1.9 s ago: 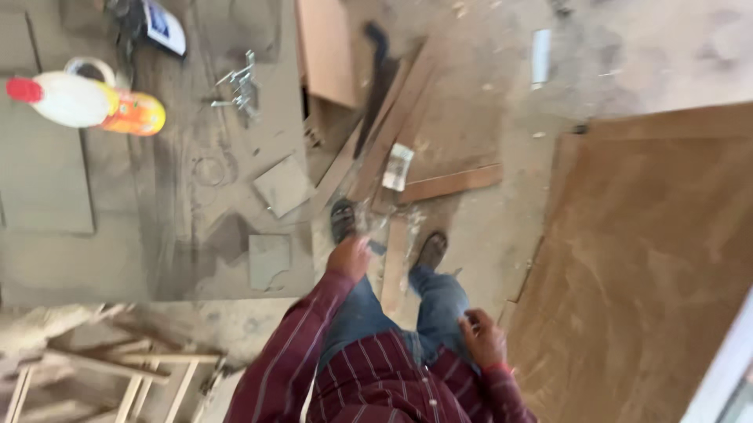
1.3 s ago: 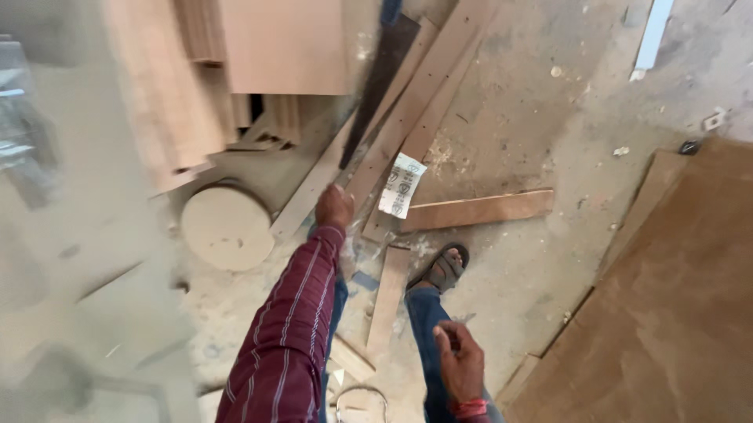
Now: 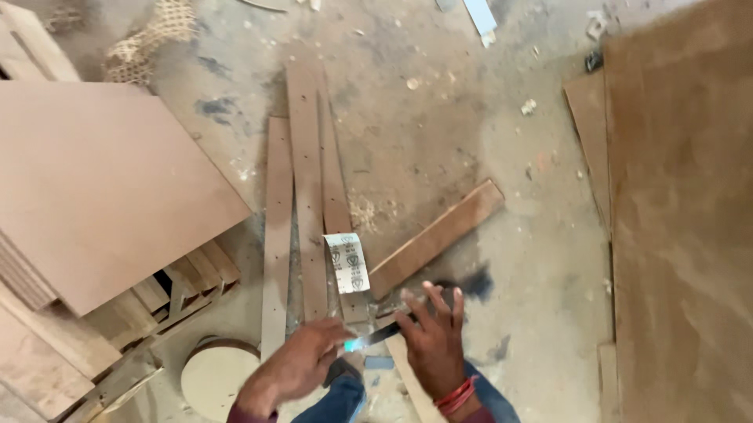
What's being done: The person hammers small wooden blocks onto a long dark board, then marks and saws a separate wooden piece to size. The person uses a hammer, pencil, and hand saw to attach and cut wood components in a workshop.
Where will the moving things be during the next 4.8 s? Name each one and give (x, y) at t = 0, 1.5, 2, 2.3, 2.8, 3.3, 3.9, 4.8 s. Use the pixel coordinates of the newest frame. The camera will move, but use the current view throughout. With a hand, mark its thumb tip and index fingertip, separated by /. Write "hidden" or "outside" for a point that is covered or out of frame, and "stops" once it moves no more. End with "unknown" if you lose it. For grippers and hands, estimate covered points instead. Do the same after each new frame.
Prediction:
hand saw with blue handle: (398, 324) (526, 329) (452, 324) (474, 338) (530, 283) (542, 279) outside hidden
light brown plywood strip: (437, 239) (437, 239) (437, 239) (441, 237) (448, 233) (452, 240) (407, 354) outside
left hand: (332, 354)/(355, 339) (517, 364)/(492, 263) (492, 281)/(484, 268) unknown
right hand: (400, 322)/(395, 305) (517, 306)/(522, 306) (404, 349)/(444, 277) (434, 320)/(449, 290) (479, 312)/(486, 300) (504, 307)/(498, 291) outside unknown

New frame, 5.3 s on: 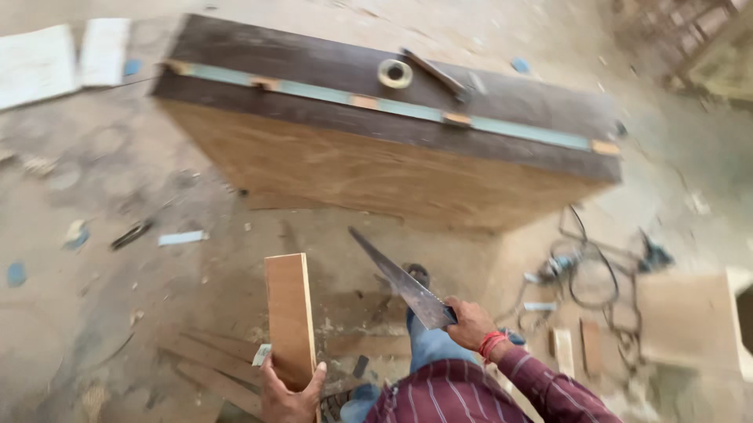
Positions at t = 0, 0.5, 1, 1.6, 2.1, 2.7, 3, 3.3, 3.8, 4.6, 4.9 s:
hand saw with blue handle: (412, 288) (517, 275) (555, 315) (624, 286) (636, 245) (614, 228) (630, 195) (635, 182) (642, 183) (632, 195) (646, 136)
light brown plywood strip: (291, 335) (435, 223) (508, 180) (540, 120) (546, 132) (553, 133) (552, 129) (548, 117) (541, 118) (550, 111) (563, 120)
left hand: (324, 365)/(271, 348) (433, 250)/(420, 207) (515, 202)/(528, 166) (542, 142)/(565, 111) (534, 150)/(554, 121) (544, 155)/(558, 123) (543, 150)/(561, 119) (541, 138)/(560, 108) (539, 138)/(556, 107) (551, 131)/(561, 100) (570, 143)/(557, 104)
right hand: (442, 321)/(443, 300) (532, 293)/(534, 294) (554, 322)/(559, 339) (613, 290)/(607, 301) (643, 261)/(638, 268) (631, 246)/(626, 250) (644, 219)/(638, 218) (648, 207)/(645, 206) (650, 205)/(648, 204) (644, 217)/(644, 216) (655, 187)/(667, 169)

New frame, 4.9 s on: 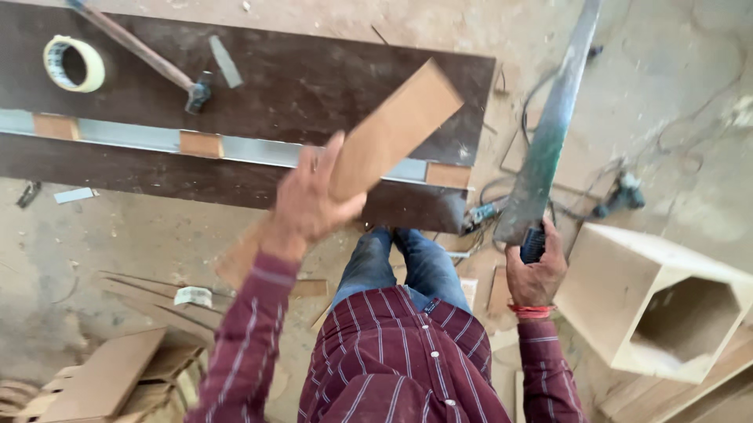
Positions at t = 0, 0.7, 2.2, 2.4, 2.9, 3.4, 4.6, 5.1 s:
hand saw with blue handle: (551, 135) (379, 79) (387, 71) stops
light brown plywood strip: (339, 174) (378, 267) (419, 264) (417, 267) (397, 266) (380, 269) (392, 267) (392, 266)
yellow and black pencil: hidden hidden hidden hidden outside (506, 44) (400, 125) (398, 129)
left hand: (361, 201)/(339, 135) (405, 268)/(355, 240) (446, 261)/(396, 231) (446, 267)/(398, 233) (427, 263)/(373, 236) (409, 259)/(358, 227) (423, 256)/(370, 223) (423, 255)/(371, 223)
right hand: (513, 240)/(541, 216) (475, 99)/(445, 67) outside outside outside (468, 76)/(468, 69) (395, 151)/(388, 153) (393, 157)/(389, 156)

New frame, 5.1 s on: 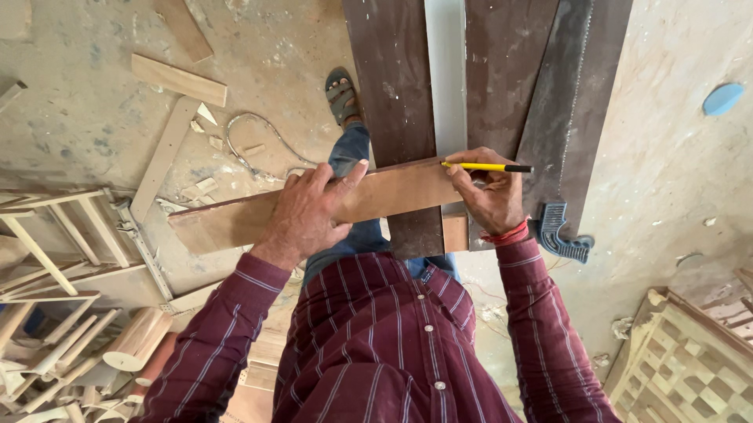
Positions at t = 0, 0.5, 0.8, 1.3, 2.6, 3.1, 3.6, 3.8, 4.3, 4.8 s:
hand saw with blue handle: (561, 112) (561, 112) (561, 112) (561, 112) (534, 137) (511, 117) (514, 197) (508, 288) (477, 271) (491, 197)
light brown plywood strip: (322, 206) (321, 204) (321, 198) (323, 192) (326, 189) (300, 170) (377, 100) (447, 111) (493, 130) (489, 138)
yellow and black pencil: (486, 167) (483, 163) (503, 171) (482, 188) (551, 211) (536, 192) (473, 289) (421, 336) (382, 312) (384, 276)
left hand: (348, 230)/(363, 163) (345, 228)/(362, 162) (346, 226)/(360, 160) (343, 221)/(359, 153) (338, 218)/(356, 150) (304, 202)/(339, 136) (363, 139)/(423, 104) (420, 146)/(488, 137) (455, 156)/(528, 162) (532, 216)/(526, 211)
right hand: (450, 168)/(449, 160) (448, 165)/(448, 157) (466, 174)/(460, 168) (452, 197)/(468, 182) (529, 197)/(559, 181) (517, 208)/(553, 174) (455, 277)/(497, 278) (414, 315)/(446, 326) (384, 291)/(416, 290) (406, 251)/(416, 244)

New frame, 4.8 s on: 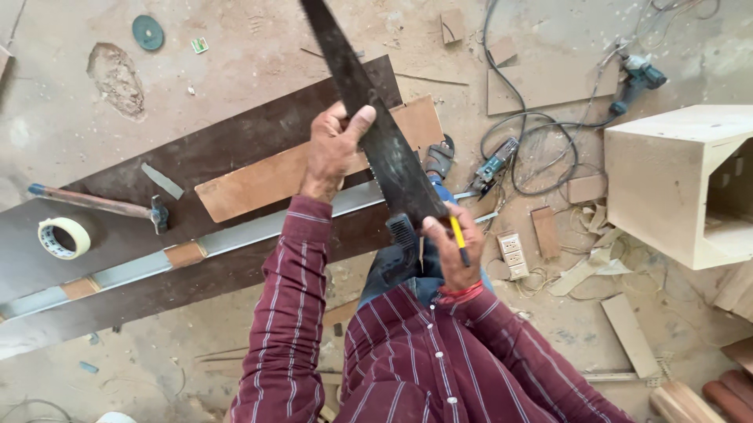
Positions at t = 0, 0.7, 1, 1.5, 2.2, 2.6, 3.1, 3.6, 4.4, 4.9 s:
hand saw with blue handle: (379, 135) (388, 127) (390, 125) (395, 133) (404, 136) (407, 136) (406, 138) (392, 134) (302, 182) (297, 200)
yellow and black pencil: (459, 239) (444, 202) (450, 202) (454, 202) (456, 152) (441, 128) (452, 170) (519, 150) hidden hidden
left hand: (371, 109)/(376, 107) (393, 110)/(372, 84) (396, 116)/(365, 75) (400, 120)/(374, 59) (404, 117)/(379, 62) (405, 116)/(379, 63) (405, 117)/(380, 64) (369, 108)/(326, 71) (271, 178)/(270, 170) (234, 201)/(238, 191)
right hand: (427, 222)/(430, 203) (424, 179)/(426, 173) (426, 181)/(427, 178) (428, 182)/(429, 179) (444, 139)/(449, 127) (422, 119)/(424, 108) (435, 161)/(435, 152) (495, 155)/(494, 156) unknown

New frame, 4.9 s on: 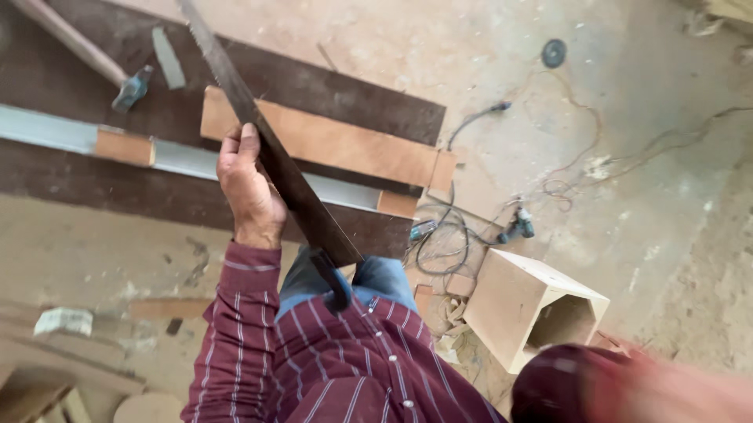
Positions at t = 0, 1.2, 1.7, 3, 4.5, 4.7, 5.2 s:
hand saw with blue handle: (277, 165) (465, 246) (452, 257) (427, 213) (438, 211) (440, 194) (433, 209)
light brown plywood strip: (329, 143) (331, 153) (338, 167) (339, 173) (339, 176) stops
left hand: (248, 127)/(256, 121) (386, 211)/(414, 161) (394, 216)/(427, 166) (434, 180)/(424, 169) (440, 181)/(426, 175) stops
right hand: (631, 399)/outside (423, 332)/(418, 319) (415, 337)/(413, 322) (402, 292)/(392, 283) (420, 269)/(410, 263) (417, 258)/(410, 254) (411, 276)/(407, 271)

